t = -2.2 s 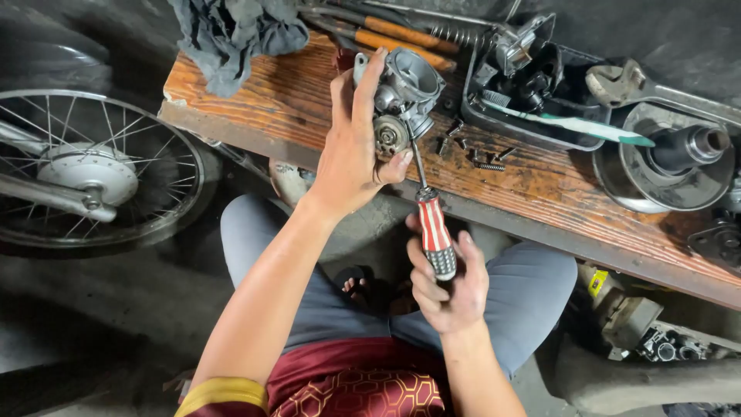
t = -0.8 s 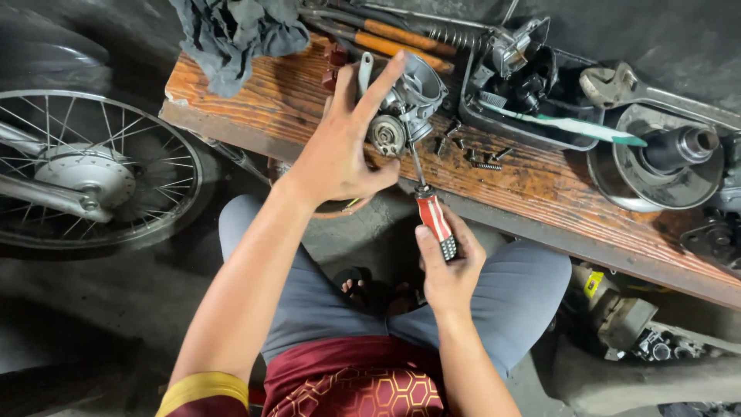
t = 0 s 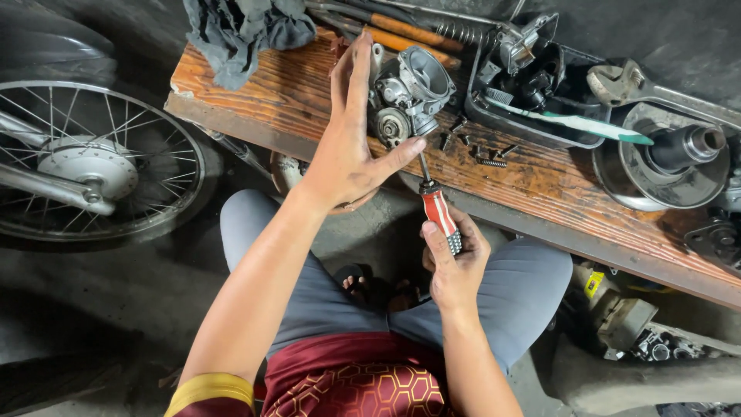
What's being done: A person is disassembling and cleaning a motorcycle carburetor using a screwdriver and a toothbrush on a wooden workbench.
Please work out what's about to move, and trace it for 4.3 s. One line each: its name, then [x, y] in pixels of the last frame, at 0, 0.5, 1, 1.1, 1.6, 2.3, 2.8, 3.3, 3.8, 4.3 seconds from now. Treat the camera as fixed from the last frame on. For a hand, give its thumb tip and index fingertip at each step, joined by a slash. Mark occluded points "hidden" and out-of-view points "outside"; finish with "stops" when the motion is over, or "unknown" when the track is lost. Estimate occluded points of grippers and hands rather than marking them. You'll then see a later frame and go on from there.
screwdriver with stars-and-stripes handle: [434, 205] [432, 206] [432, 207] [432, 207] [432, 205] [432, 207] [420, 209] stops
left hand: [423, 143]/[365, 42] [419, 142]/[361, 41] [412, 151]/[371, 84] [411, 149]/[378, 114] [399, 153]/[366, 69] [422, 143]/[369, 51] [413, 149]/[367, 49] [410, 152]/[367, 48] [410, 153]/[367, 50] [407, 151]/[361, 49]
right hand: [429, 224]/[435, 207] [428, 223]/[430, 212] [429, 224]/[429, 219] [430, 223]/[429, 218] [430, 223]/[430, 220] [429, 225]/[427, 216] [436, 225]/[404, 218] [440, 232]/[419, 220] [421, 238]/[408, 226] [420, 238]/[429, 223]

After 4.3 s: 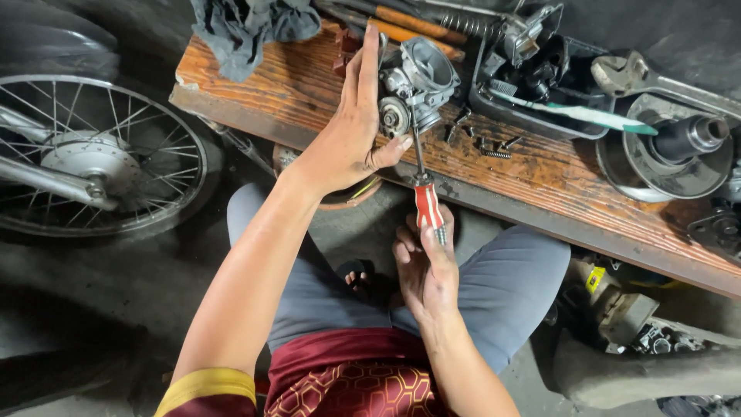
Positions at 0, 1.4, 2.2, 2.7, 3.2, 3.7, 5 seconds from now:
screwdriver with stars-and-stripes handle: [425, 197] [429, 197] [484, 178] [503, 149] [510, 148] [516, 145] [518, 144]
silver carburetor body with round pulley: [410, 82] [416, 86] [419, 88] [411, 75] [417, 72] [419, 70] [426, 68]
left hand: [414, 140]/[369, 37] [423, 140]/[373, 35] [445, 135]/[363, 54] [442, 113]/[343, 56] [438, 106]/[351, 67] [451, 106]/[352, 63] [459, 106]/[359, 61]
right hand: [426, 228]/[434, 213] [430, 224]/[433, 207] [521, 200]/[502, 214] [560, 168]/[541, 171] [553, 171]/[547, 157] [536, 181]/[561, 169] [606, 173]/[596, 127]

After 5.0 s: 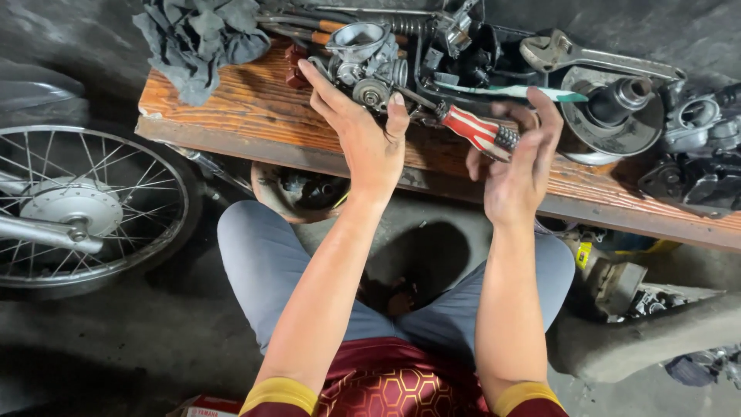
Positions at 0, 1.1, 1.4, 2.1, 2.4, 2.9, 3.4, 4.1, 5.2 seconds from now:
right hand: [539, 133]/[527, 96] [488, 151]/[527, 112] [493, 149]/[533, 113] [497, 142]/[517, 111] [535, 130]/[522, 114] [502, 147]/[533, 112] [535, 136]/[528, 109] [519, 134]/[513, 115] [504, 137]/[529, 108]

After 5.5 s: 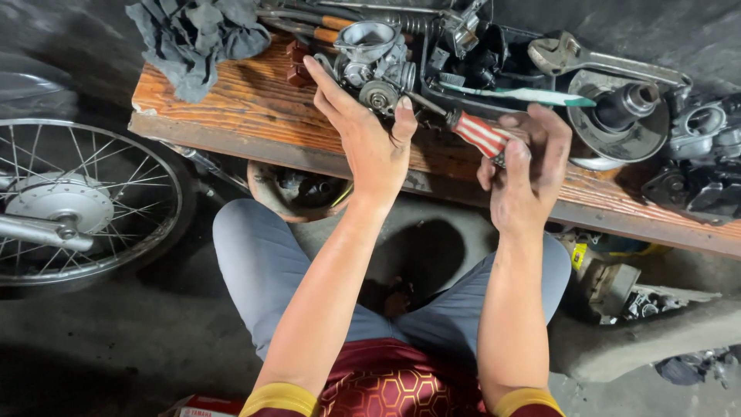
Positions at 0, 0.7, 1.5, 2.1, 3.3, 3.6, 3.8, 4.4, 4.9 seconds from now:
right hand: [516, 139]/[531, 113] [490, 160]/[521, 115] [484, 160]/[522, 122] [536, 149]/[526, 113] [508, 145]/[518, 128] [530, 142]/[530, 119] [494, 163]/[540, 123] [496, 157]/[529, 136] [532, 146]/[538, 114]

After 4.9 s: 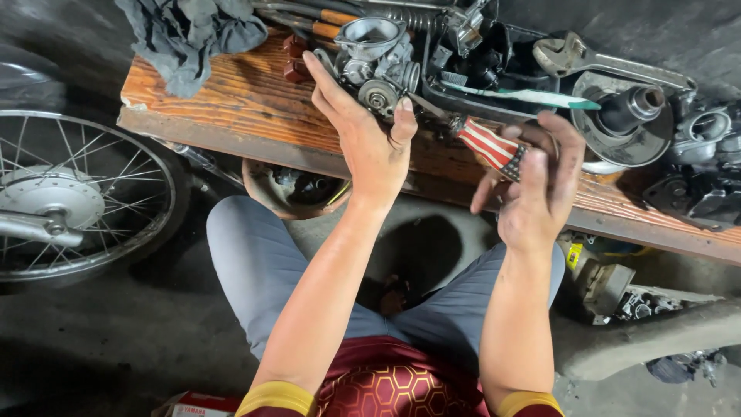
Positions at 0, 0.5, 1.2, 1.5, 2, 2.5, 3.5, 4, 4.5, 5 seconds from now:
screwdriver with stars-and-stripes handle: [474, 134] [531, 139] [504, 137] [497, 143] stops
silver carburetor body with round pulley: [375, 63] [377, 65] [390, 70] [391, 72] [391, 79] stops
left hand: [405, 98]/[308, 62] [408, 100]/[308, 61] [420, 106]/[319, 61] [423, 109]/[321, 61] [422, 127]/[322, 62] [423, 121]/[327, 60] stops
right hand: [537, 153]/[544, 119] [545, 171]/[560, 149] [521, 156]/[525, 148] [502, 142]/[496, 135] [421, 107]/[420, 122] [421, 118]/[419, 110] [425, 117]/[421, 115] [425, 122]/[418, 111] stops

